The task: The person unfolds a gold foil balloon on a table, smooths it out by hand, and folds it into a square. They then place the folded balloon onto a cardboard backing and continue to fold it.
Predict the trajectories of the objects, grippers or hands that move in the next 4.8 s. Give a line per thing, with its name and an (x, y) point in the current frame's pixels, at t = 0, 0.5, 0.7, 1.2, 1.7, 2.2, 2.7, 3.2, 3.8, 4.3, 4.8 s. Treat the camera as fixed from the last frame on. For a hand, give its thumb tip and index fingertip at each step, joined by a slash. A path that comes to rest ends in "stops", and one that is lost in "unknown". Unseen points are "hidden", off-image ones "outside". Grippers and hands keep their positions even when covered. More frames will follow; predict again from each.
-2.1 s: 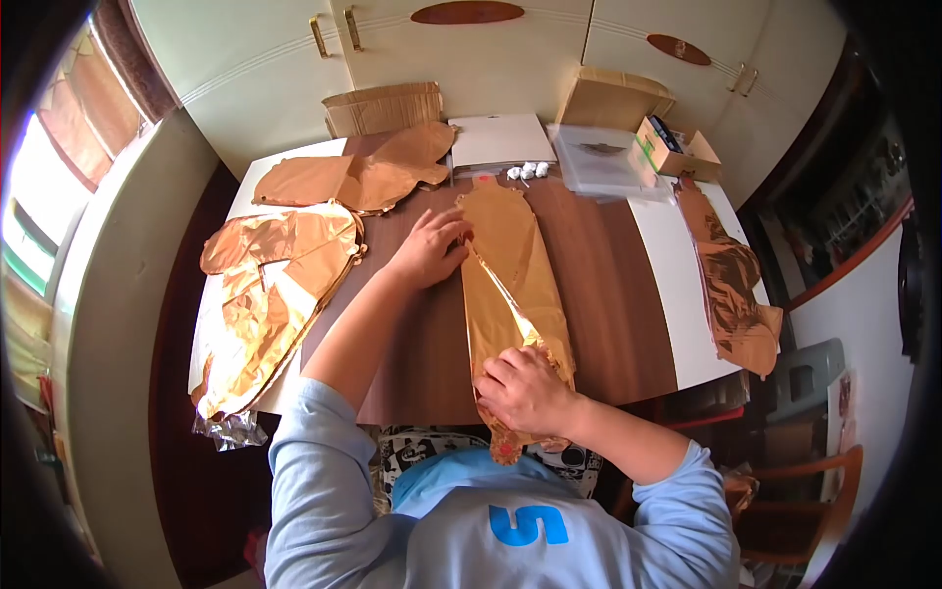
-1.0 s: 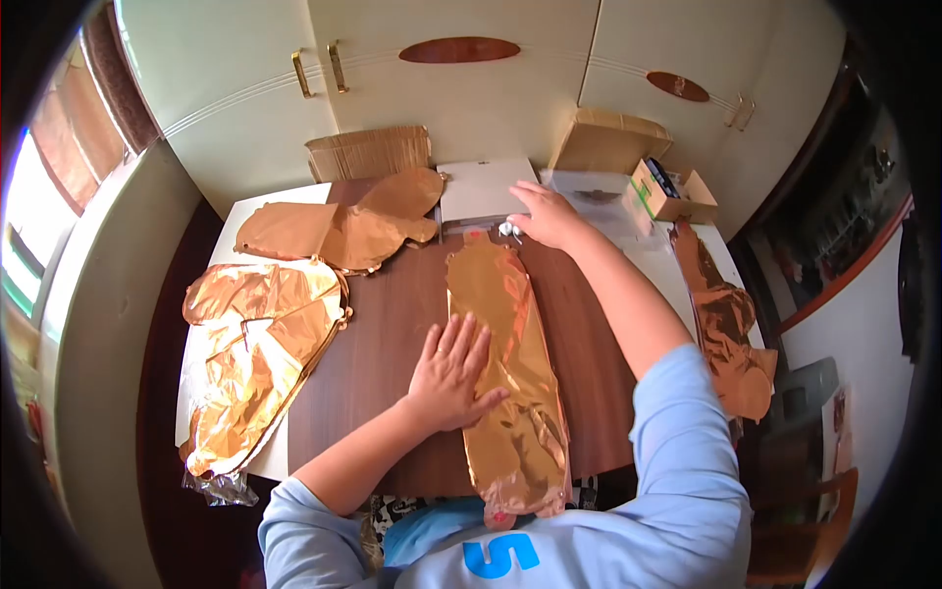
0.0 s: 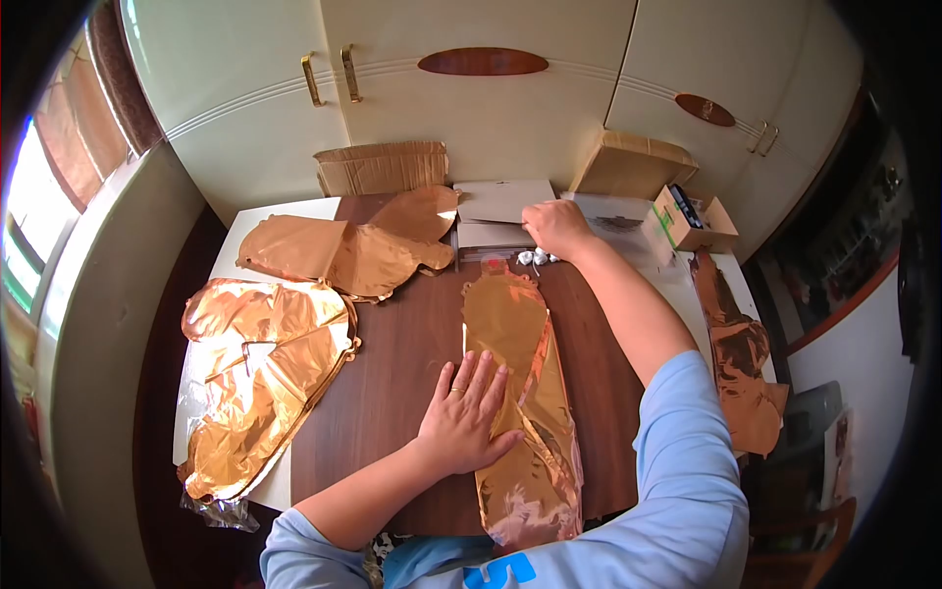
gold foil balloon: (523, 392) (527, 404) (528, 416) (537, 494) (533, 505) (544, 529) (548, 530) (552, 531) (551, 470) (555, 448) (563, 444)
cardboard backing card printed FALL: (505, 203) (529, 138) (571, 256) (529, 432) (536, 440) (540, 465) (554, 464) (550, 466) (541, 460) (559, 458) (559, 458)
left hand: (520, 435)/(500, 369) (519, 434)/(502, 368) (508, 423)/(497, 364) (484, 475)/(490, 427) (483, 485)/(511, 457) (491, 507)/(524, 489) (504, 502)/(538, 485) (491, 533)/(517, 512) (489, 513)/(495, 475) (530, 541)/(563, 497) (531, 547)/(550, 492)
right hand: (526, 224)/(529, 226) (590, 169)/(591, 175) (611, 310)/(602, 309) (625, 489)/(612, 476) (574, 516)/(571, 501) (582, 533)/(583, 527) (586, 532)/(587, 527) (593, 528)/(592, 518) (588, 495)/(609, 454) (594, 488)/(600, 464) (540, 536)/(570, 482)

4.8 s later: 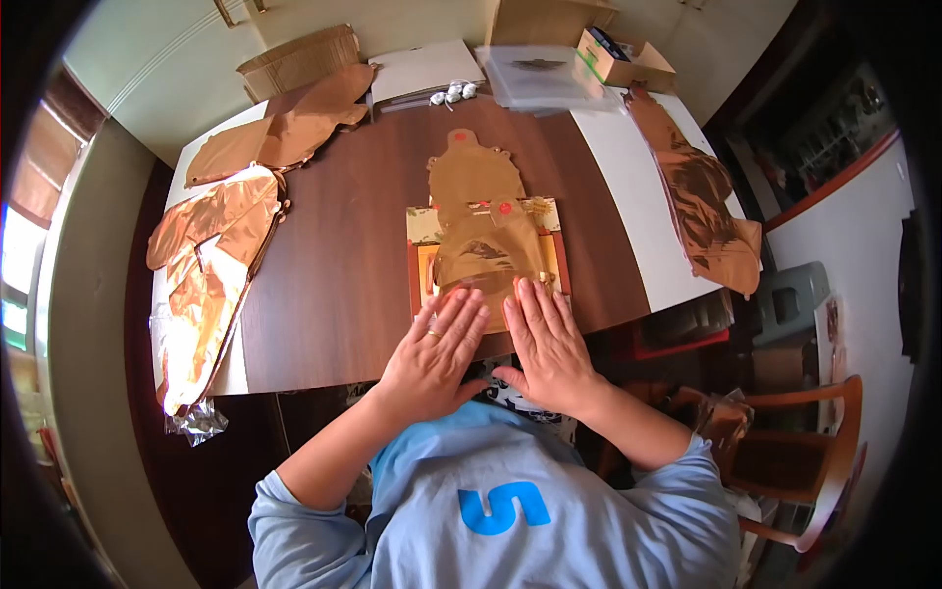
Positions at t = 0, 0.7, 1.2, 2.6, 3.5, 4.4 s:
gold foil balloon: (486, 247) (490, 240) (497, 251) (487, 189) (480, 181) (501, 261)
cardboard backing card printed FALL: (487, 267) (487, 267) (534, 164) (503, 281) stops
left hand: (484, 387)/(485, 309) (509, 384)/(521, 321) (508, 387)/(522, 323) (491, 326)/(503, 269) (490, 325)/(499, 267) (486, 301)/(480, 229)
right hand: (493, 374)/(509, 298) (561, 216)/(581, 190) (608, 117)/(608, 116) (515, 190)/(530, 183) (515, 198)/(524, 193) (546, 273)/(522, 233)

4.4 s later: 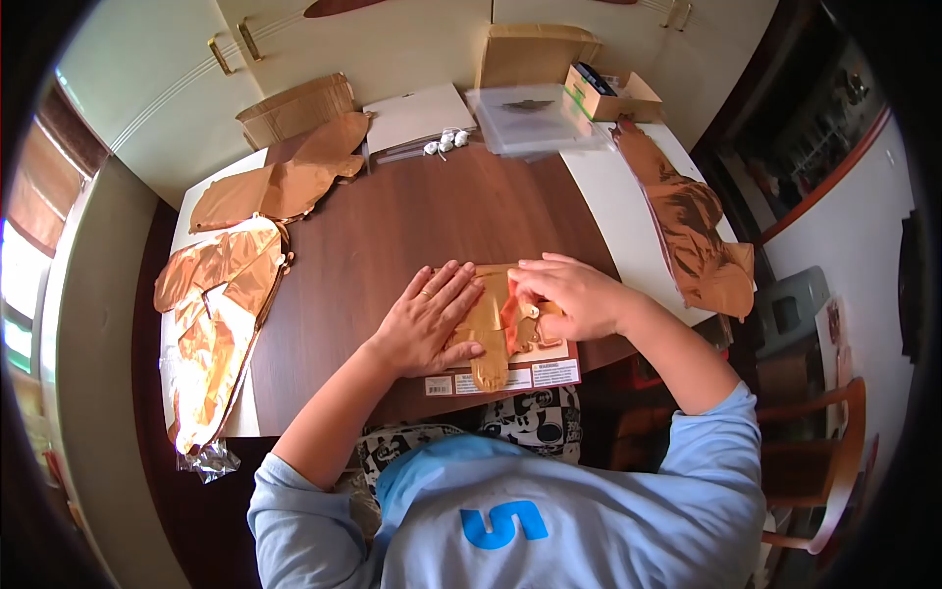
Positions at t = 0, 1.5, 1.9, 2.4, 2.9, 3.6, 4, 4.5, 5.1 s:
gold foil balloon: (496, 312) (590, 311) (513, 355) (498, 343) (482, 330) (472, 334) (466, 334) (455, 329) (457, 325)
cardboard backing card printed FALL: (500, 331) (605, 318) (509, 380) (494, 364) (478, 347) (471, 348) (467, 349) (456, 346) (458, 342)
left hand: (483, 350)/(476, 280) (401, 329)/(407, 288) (515, 398)/(483, 336) unknown
right hand: (539, 320)/(515, 283) (603, 377)/(601, 347) (518, 411)/(512, 386) (556, 431)/(575, 396) (467, 420)/(484, 359) (528, 378)/(533, 346) (523, 366)/(512, 345) (504, 357)/(497, 340) (496, 354)/(495, 342)

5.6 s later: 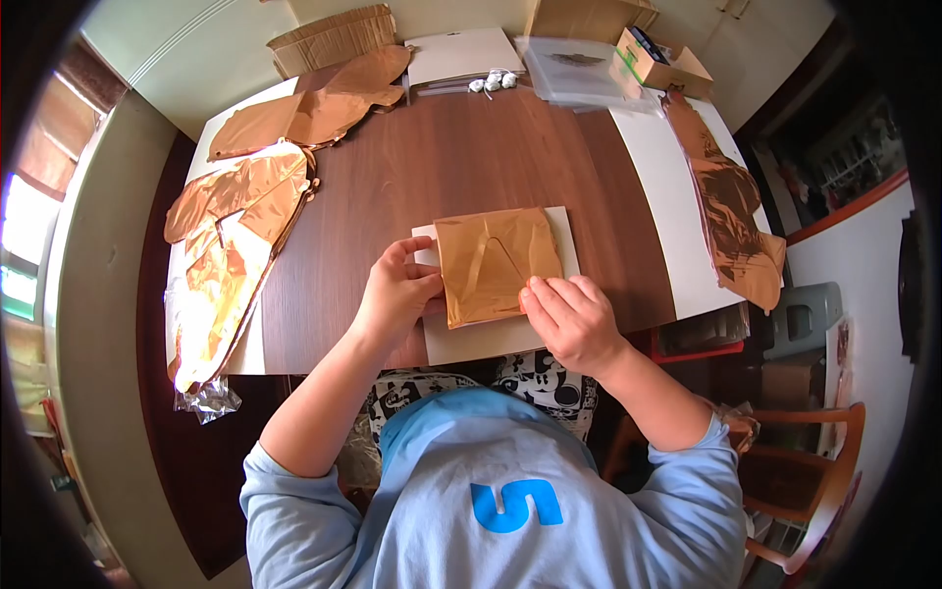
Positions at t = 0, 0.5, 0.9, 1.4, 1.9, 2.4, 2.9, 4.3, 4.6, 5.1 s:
gold foil balloon: (497, 265) (497, 268) (492, 270) (491, 269) (492, 269) (503, 269) hidden (466, 273) stops
cardboard backing card printed FALL: (497, 284) (496, 286) (496, 286) (496, 286) (496, 286) (496, 286) (497, 291) (477, 288) stops
left hand: (445, 275)/(429, 244) (441, 280)/(427, 240) (440, 279)/(422, 240) (441, 274)/(427, 222) (503, 298)/(480, 233) (500, 302)/(478, 231) unknown
right hand: (536, 311)/(531, 291) (528, 311)/(535, 281) (487, 294)/(509, 228) unknown

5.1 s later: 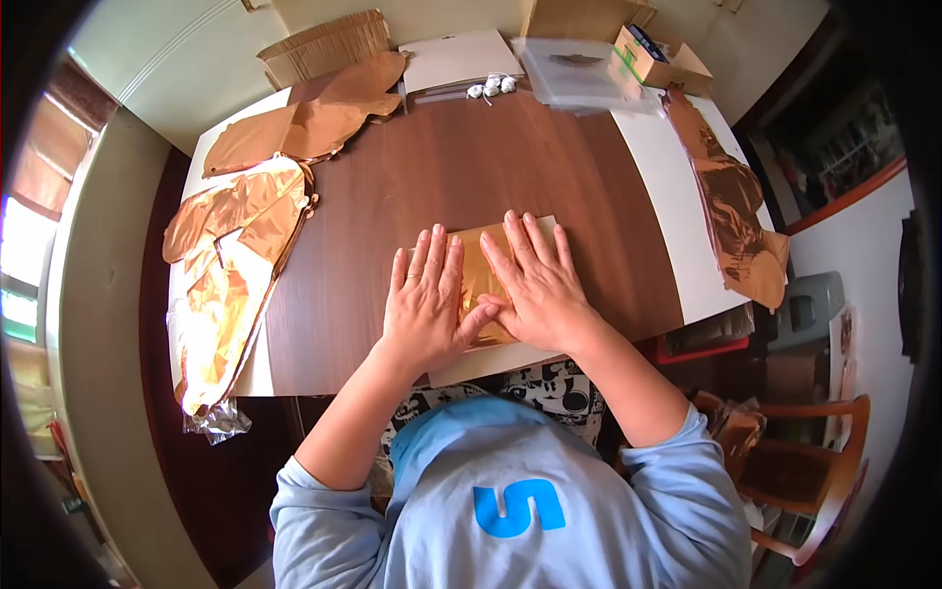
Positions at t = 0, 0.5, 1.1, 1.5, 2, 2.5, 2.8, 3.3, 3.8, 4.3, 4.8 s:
gold foil balloon: (475, 287) (491, 285) (492, 310) (492, 311) (493, 301) (487, 291) (488, 293) (493, 292) (494, 290) (497, 287) hidden
cardboard backing card printed FALL: (483, 300) (483, 300) (521, 335) (637, 187) (485, 278) (491, 286) (493, 292) (487, 290) stops
left hand: (490, 307)/(453, 242) (508, 300)/(479, 238) (506, 316)/(483, 252) (506, 323)/(484, 259) (498, 302)/(475, 245) (426, 258)/(429, 217) (445, 276)/(446, 230) (473, 295)/(463, 242) (488, 321)/(465, 241) (491, 329)/(470, 239) unknown
right hand: (485, 299)/(490, 234) (569, 260)/(569, 228) (602, 367)/(598, 367) (689, 245)/(686, 246) (576, 285)/(591, 282) (503, 250)/(484, 223) (513, 251)/(496, 223) (579, 314)/(581, 335) (556, 290)/(554, 304) (543, 265)/(544, 276) (575, 293)/(577, 296)

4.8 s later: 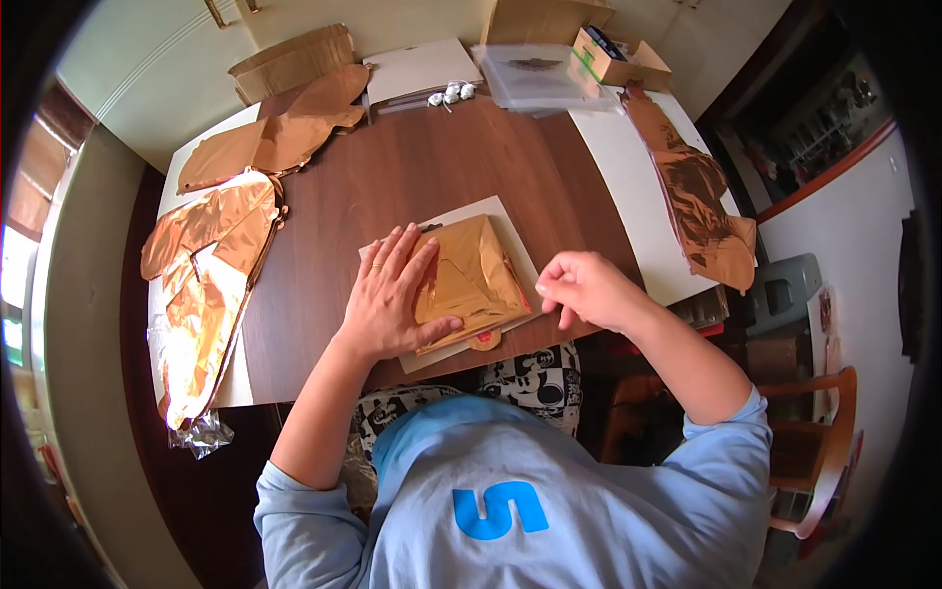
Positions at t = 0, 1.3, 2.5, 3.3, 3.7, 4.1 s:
right hand: (537, 286)/(540, 289) (492, 260)/(500, 271) (499, 259)/(493, 243) (503, 257)/(501, 239) stops

